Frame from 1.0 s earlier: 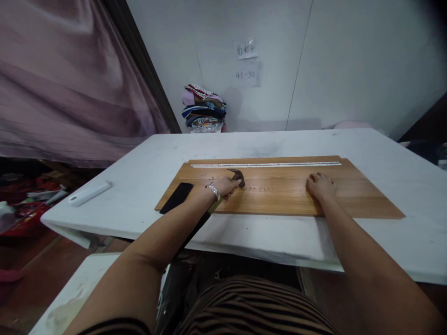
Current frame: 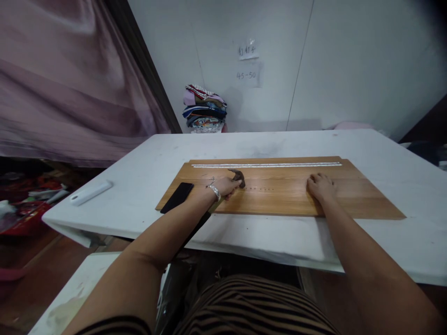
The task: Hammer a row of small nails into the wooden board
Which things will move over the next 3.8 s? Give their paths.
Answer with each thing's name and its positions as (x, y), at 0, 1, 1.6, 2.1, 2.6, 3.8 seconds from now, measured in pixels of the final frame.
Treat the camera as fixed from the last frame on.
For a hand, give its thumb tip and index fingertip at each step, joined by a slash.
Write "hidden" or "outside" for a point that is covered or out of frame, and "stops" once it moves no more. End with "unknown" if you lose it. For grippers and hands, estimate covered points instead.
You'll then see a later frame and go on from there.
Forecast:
claw hammer with yellow and black handle: (214, 208) (214, 208) (240, 197) (271, 192) (266, 195) (271, 212)
right hand: (311, 178)/(308, 180) (311, 179)/(308, 180) (261, 176)/(263, 166) (250, 178)/(249, 166) (249, 186)/(253, 182) (253, 182)/(252, 188)

